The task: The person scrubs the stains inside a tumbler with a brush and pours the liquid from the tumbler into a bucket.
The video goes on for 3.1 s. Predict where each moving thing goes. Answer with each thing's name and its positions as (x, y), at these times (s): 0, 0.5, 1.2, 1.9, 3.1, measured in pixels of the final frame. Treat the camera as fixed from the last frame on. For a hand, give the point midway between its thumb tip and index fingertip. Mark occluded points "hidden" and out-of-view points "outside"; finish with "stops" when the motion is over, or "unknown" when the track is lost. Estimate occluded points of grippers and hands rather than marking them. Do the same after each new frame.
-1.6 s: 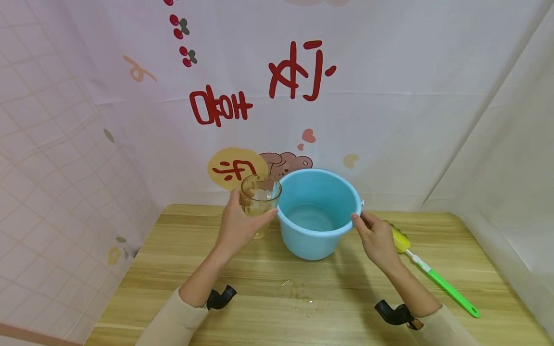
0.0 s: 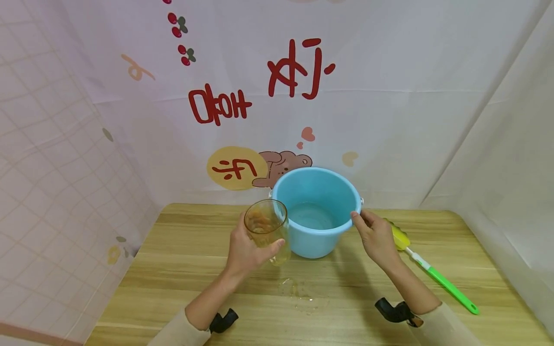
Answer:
amber transparent tumbler: (269, 231) (278, 241) (295, 258) (303, 268) (309, 275)
left hand: (273, 228) (284, 240) (299, 259) (308, 273) (314, 281)

